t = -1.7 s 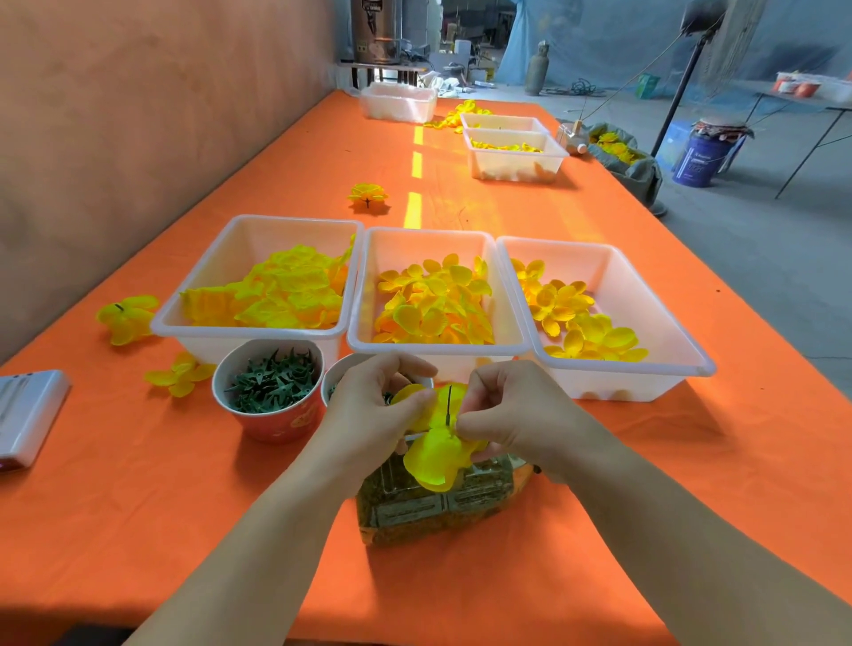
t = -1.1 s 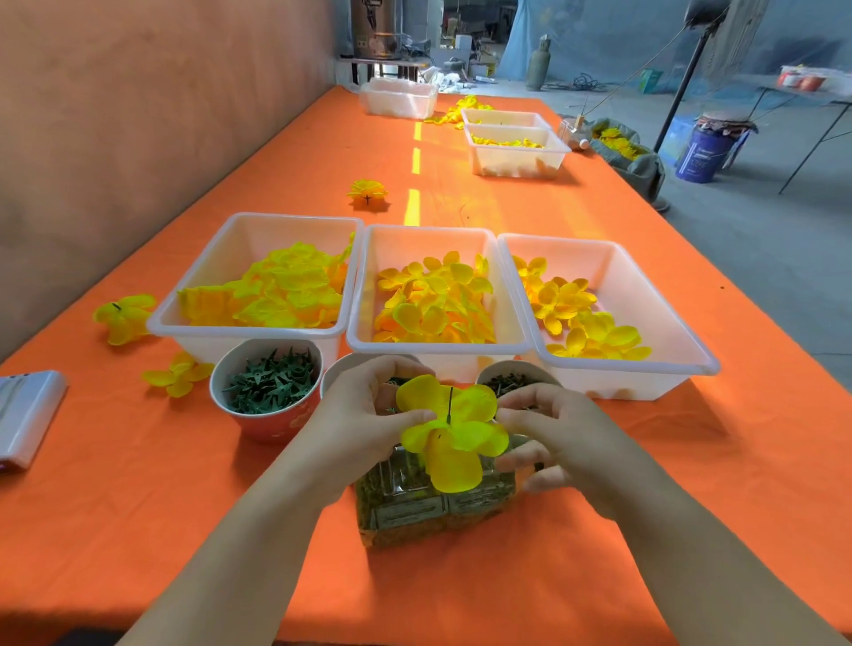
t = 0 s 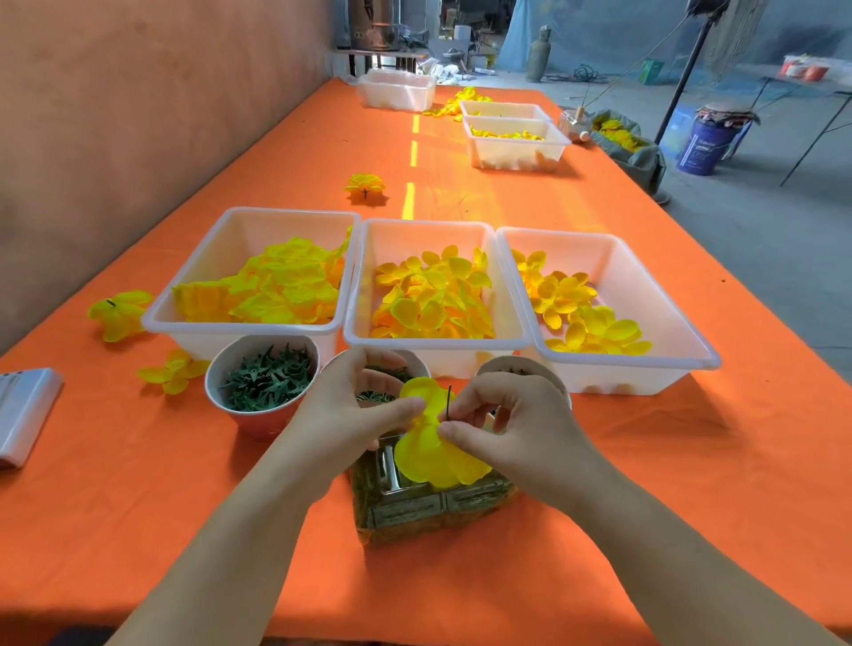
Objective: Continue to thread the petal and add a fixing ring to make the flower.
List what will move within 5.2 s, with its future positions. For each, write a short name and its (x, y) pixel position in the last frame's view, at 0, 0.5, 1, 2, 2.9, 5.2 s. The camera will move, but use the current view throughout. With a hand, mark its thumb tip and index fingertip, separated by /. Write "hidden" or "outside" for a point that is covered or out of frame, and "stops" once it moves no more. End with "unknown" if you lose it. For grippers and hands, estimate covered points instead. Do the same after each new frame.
yellow artificial flower on stem: (441, 437) (441, 438) (440, 436) (438, 434) (438, 436) (445, 457)
left hand: (427, 403)/(409, 365) (440, 413)/(428, 398) (372, 332)/(378, 335) (312, 302)/(309, 295) (296, 283)/(282, 277) (420, 385)/(434, 383)

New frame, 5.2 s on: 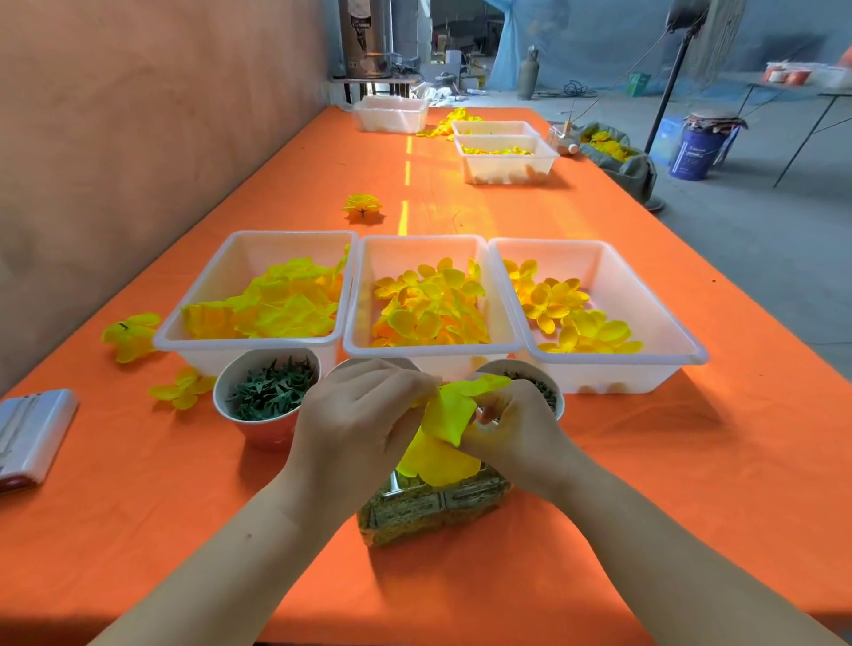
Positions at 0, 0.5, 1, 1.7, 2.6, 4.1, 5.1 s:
yellow fabric petal layer: (459, 402) (455, 422) (448, 409) (458, 417) (443, 435) (445, 438) (436, 437)
left hand: (413, 385)/(425, 382) (419, 402)/(427, 418) (403, 410)/(439, 408) (450, 411)/(440, 400) (447, 425)/(445, 419) (443, 425)/(451, 420) (450, 420)/(445, 420)
right hand: (428, 422)/(435, 429) (443, 423)/(451, 432) (431, 423)/(440, 425) (435, 427)/(447, 433) (440, 421)/(445, 424) (480, 397)/(491, 388) (447, 416)/(448, 411)

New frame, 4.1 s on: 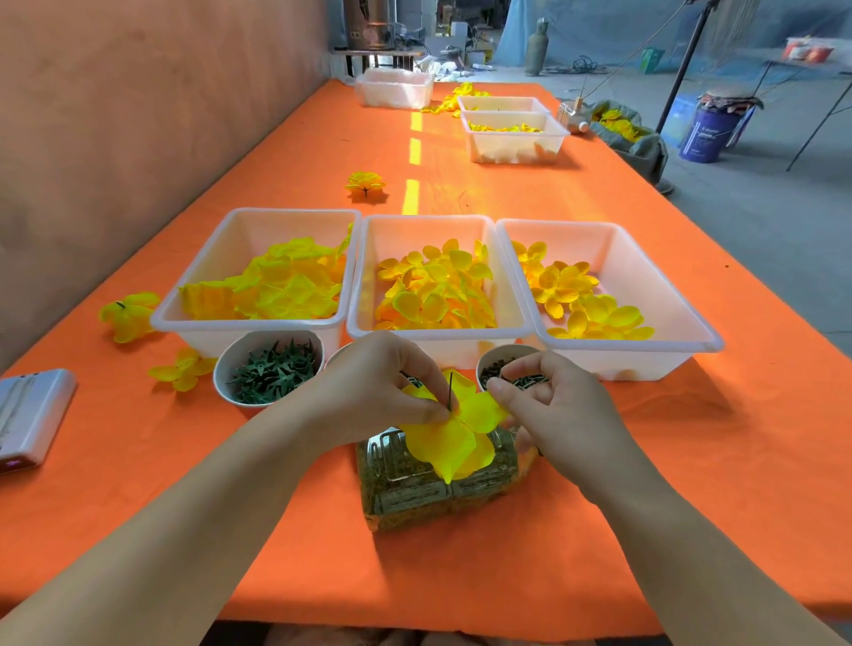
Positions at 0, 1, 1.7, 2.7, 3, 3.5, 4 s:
yellow artificial flower on stem: (450, 429) (442, 427) (436, 419) (434, 420) (435, 425) (433, 422) (438, 438)
yellow fabric petal layer: (453, 425) (444, 424) (436, 417) (434, 417) (435, 422) (433, 420) (438, 435)
yellow fabric petal layer: hidden hidden hidden (296, 256) (386, 276) (412, 313) (456, 378)
left hand: (452, 411)/(460, 407) (459, 406)/(454, 406) (419, 394)/(430, 368) (288, 247)/(283, 254) (377, 286)/(382, 279) (421, 316)/(424, 322) (433, 377)/(452, 367)
right hand: (489, 383)/(501, 374) (457, 402)/(457, 398) (441, 416)/(448, 416) stops

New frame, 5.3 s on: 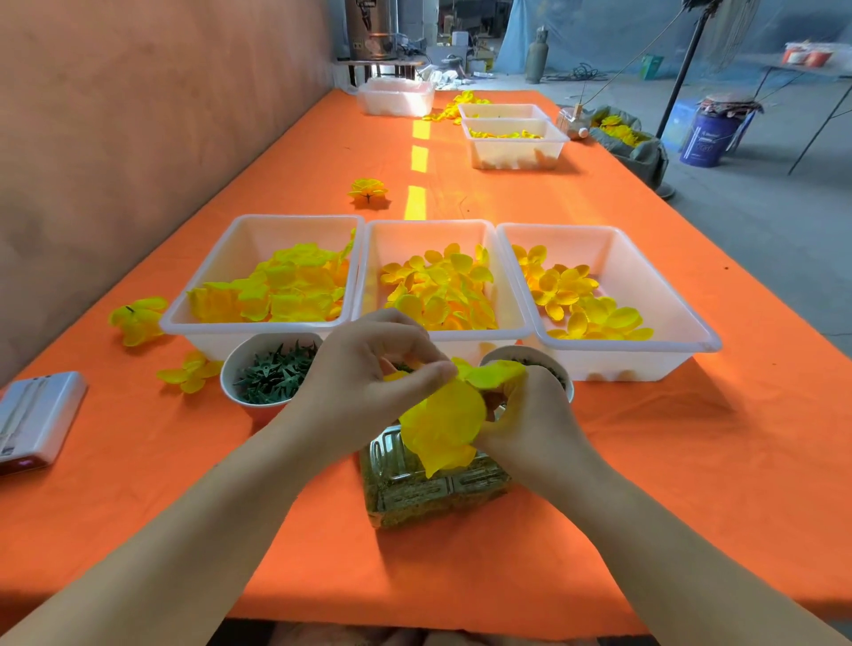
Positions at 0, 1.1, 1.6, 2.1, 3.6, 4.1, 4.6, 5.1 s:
yellow fabric petal layer: (453, 396) (450, 394) (436, 398) (445, 378) (452, 380) (454, 384) (454, 394) (457, 404)
left hand: (453, 365)/(451, 376) (459, 376)/(459, 367) (443, 349)/(438, 329) (424, 359)/(416, 348) (444, 367)/(452, 361) (459, 378)/(454, 367) (454, 398)/(459, 393) (451, 403)/(449, 395)
right hand: (445, 418)/(465, 424) (437, 413)/(461, 423) (438, 413)/(476, 421) (441, 409)/(459, 423) (439, 402)/(451, 406) (441, 402)/(458, 413) (450, 401)/(471, 423) (443, 412)/(461, 416)

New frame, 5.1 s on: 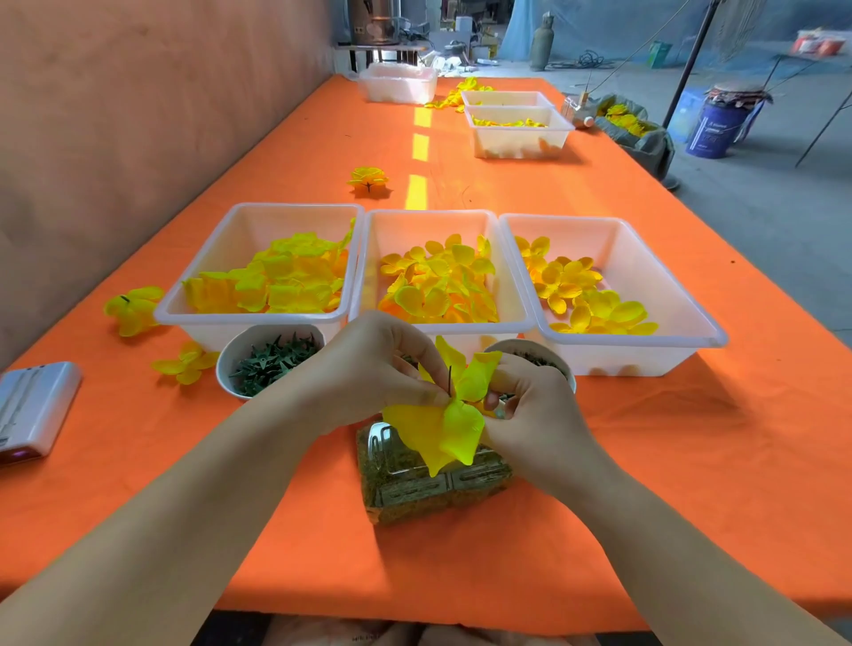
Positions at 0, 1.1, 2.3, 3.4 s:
yellow fabric petal layer: (457, 400) (454, 400) (447, 418) (426, 415)
left hand: (450, 399)/(449, 391) (455, 401)/(454, 399) (459, 399)/(446, 397) (287, 269)/(288, 256)
right hand: (443, 408)/(461, 413) (462, 412)/(461, 407) (454, 394)/(447, 385) (435, 413)/(453, 411)

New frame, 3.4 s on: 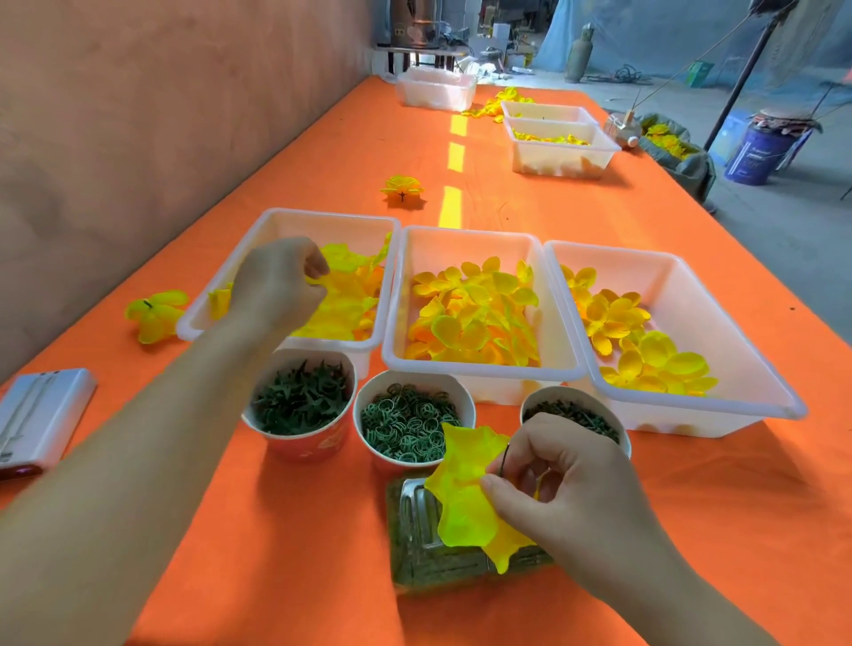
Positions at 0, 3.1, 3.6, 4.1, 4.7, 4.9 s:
yellow artificial flower on stem: (477, 495) (490, 530) (489, 528) (487, 524) (487, 526) (484, 520)
yellow fabric petal layer: hidden (522, 472) (529, 462) (525, 451) (526, 457) (521, 468)
left hand: (320, 290)/(323, 276) (507, 443)/(541, 456) (541, 471)/(536, 439) (516, 459)/(528, 431) (518, 465)/(516, 453) (522, 476)/(515, 461)
right hand: (485, 487)/(507, 489) (497, 469)/(500, 488) (499, 476)/(505, 488) (484, 472)/(497, 476) (494, 481)/(503, 488) (497, 478)/(496, 476)

